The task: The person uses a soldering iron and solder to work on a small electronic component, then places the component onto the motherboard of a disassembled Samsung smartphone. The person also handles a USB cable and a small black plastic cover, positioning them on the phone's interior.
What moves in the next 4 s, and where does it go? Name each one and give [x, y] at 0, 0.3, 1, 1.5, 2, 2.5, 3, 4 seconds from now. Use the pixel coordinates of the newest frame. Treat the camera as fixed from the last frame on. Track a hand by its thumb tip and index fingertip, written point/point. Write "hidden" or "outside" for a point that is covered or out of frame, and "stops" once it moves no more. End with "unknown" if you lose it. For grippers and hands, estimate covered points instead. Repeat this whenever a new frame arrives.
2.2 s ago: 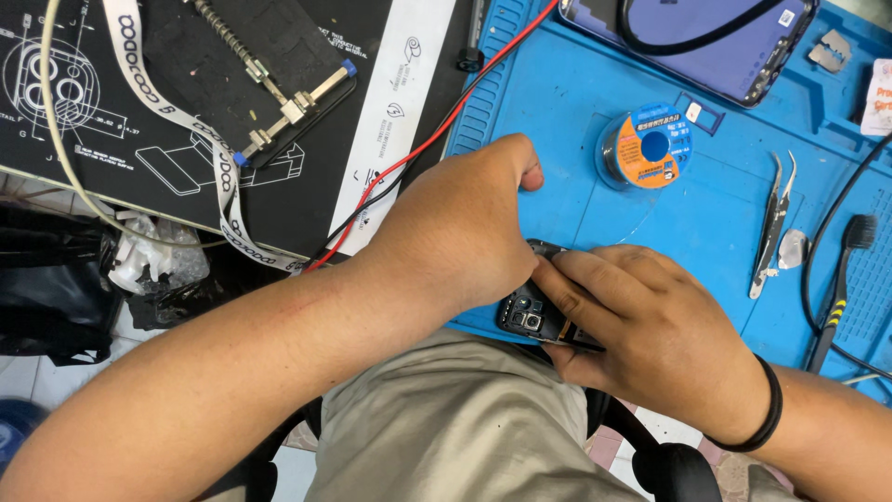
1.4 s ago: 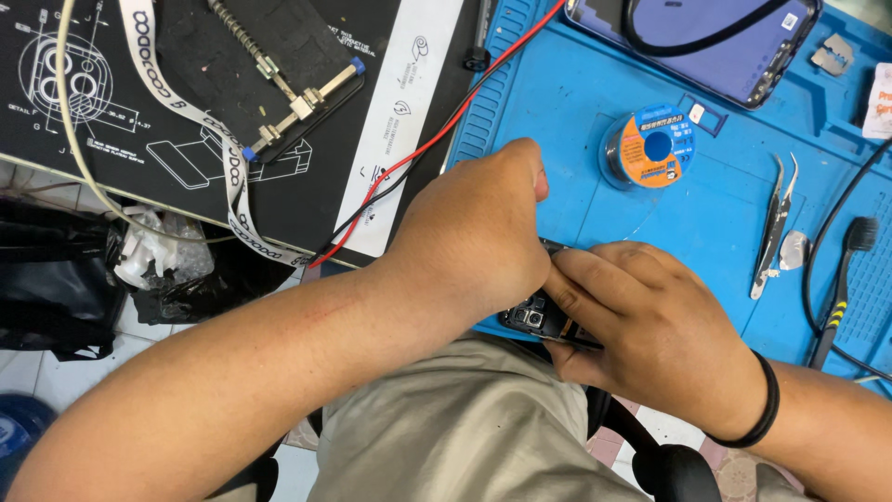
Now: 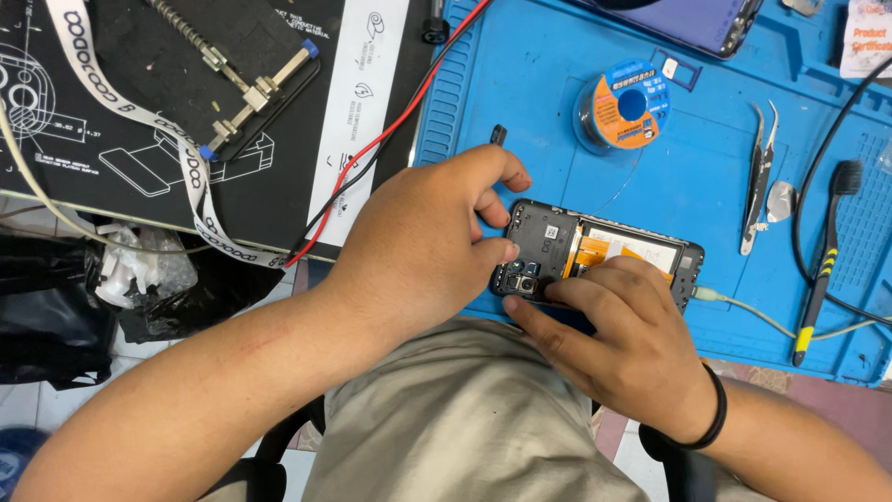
black and yellow toothbrush: [827, 262] [827, 262] [827, 262] [827, 262] [827, 262] [877, 281] [879, 251] [813, 195]
opened Samsung smartphone: [598, 265] [597, 264] [598, 262] [596, 267] [597, 274] [596, 286] stops
left hand: [511, 249]/[522, 192] [513, 254]/[524, 189] [510, 257]/[520, 206] [520, 235]/[531, 190] [526, 211]/[526, 169] [483, 237]/[440, 104] [447, 219]/[396, 103] [501, 264]/[510, 216]
right hand: [540, 335]/[513, 311] [530, 336]/[508, 304] [542, 346]/[547, 302] [541, 343]/[552, 301] [562, 321]/[589, 257] [850, 296]/outside [860, 257]/[869, 248] outside

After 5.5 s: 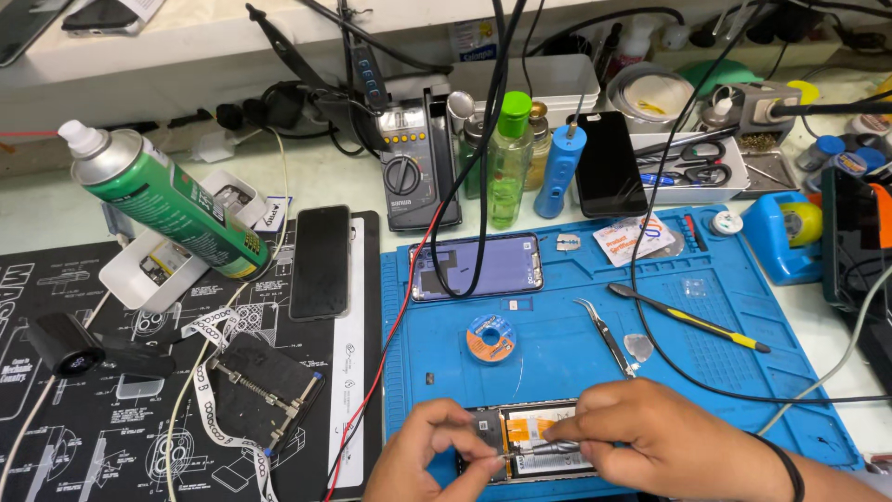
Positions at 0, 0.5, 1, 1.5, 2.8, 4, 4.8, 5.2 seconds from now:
gray precision screwdriver: [564, 446] [597, 448] [585, 395] [518, 379] [487, 396] [556, 403] [576, 420] [595, 423]
left hand: [490, 466]/[462, 421] [497, 490]/[452, 418] [488, 494]/[438, 378] [489, 486]/[437, 372] [485, 486]/[432, 371] [477, 435]/[466, 414] [486, 441]/[479, 429] [506, 446]/[495, 416]
right hand: [589, 458]/[550, 443] [610, 461]/[600, 442] [632, 419]/[594, 390] [526, 390]/[523, 375] [499, 393]/[508, 365] [558, 390]/[568, 391] [583, 410]/[586, 394] [604, 427]/[599, 390]

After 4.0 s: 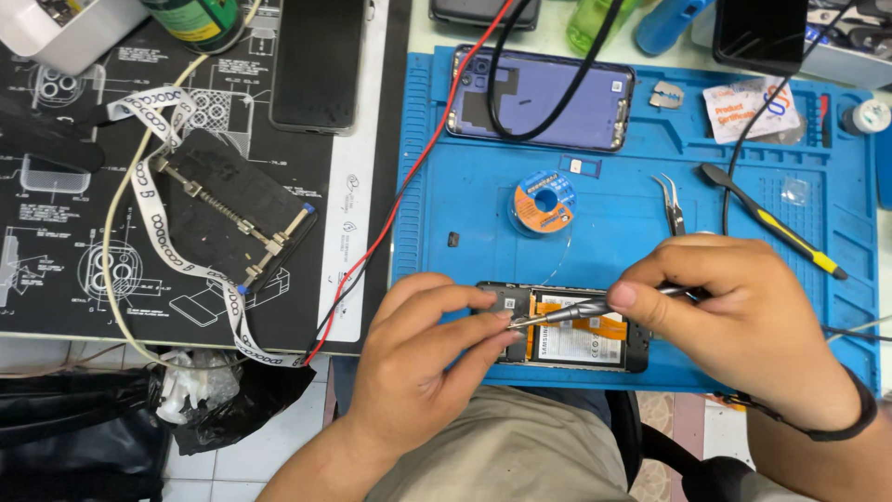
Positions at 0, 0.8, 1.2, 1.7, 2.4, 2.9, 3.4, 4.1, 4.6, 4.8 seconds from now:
gray precision screwdriver: [602, 305] [623, 329] [651, 339] [682, 327] [678, 336] [677, 340] [727, 324] [711, 321] [682, 321] [664, 322]
left hand: [507, 340]/[499, 317] [521, 354]/[517, 342] [545, 363]/[543, 331] [569, 356]/[565, 309] [565, 362]/[560, 345] [565, 360]/[561, 344] [533, 332]/[526, 310] [513, 371]/[507, 284] stops
right hand: [621, 300]/[627, 300] [644, 328]/[652, 309] [669, 355]/[678, 312] [698, 337]/[712, 306] [689, 352]/[703, 315] [685, 358]/[701, 319] [734, 339]/[749, 305] [713, 333]/[730, 314] [692, 343]/[704, 323] [676, 352]/[696, 328]

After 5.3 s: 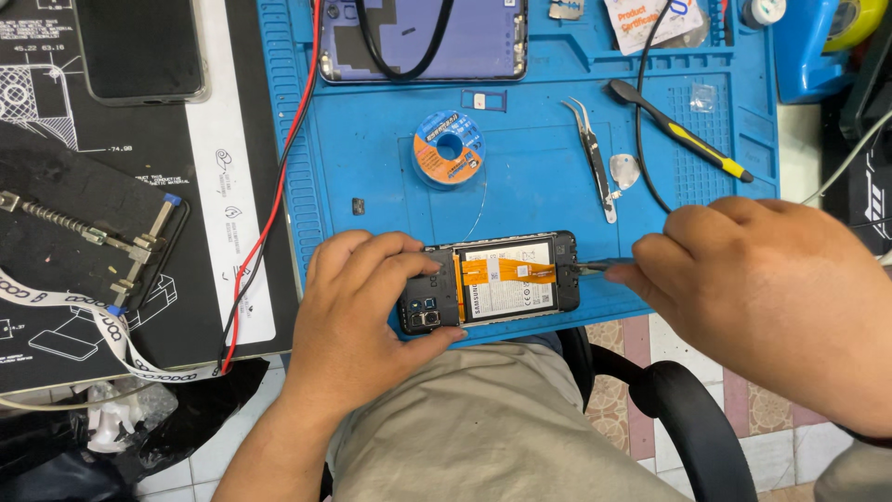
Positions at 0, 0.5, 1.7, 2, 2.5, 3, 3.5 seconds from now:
gray precision screwdriver: [613, 265] [612, 265] [652, 261] [582, 274] [581, 282] [577, 289] [574, 286]
left hand: [453, 337]/[427, 271] [452, 336]/[426, 277] [465, 342]/[441, 281] [484, 332]/[481, 289] [494, 336]/[489, 305] [487, 334]/[487, 312] [485, 328]/[478, 311]
right hand: [628, 290]/[661, 269] [617, 293]/[653, 268] [640, 279]/[671, 255] [596, 277]/[600, 264] [592, 287]/[594, 267] [587, 293]/[587, 276] [584, 294]/[587, 271]

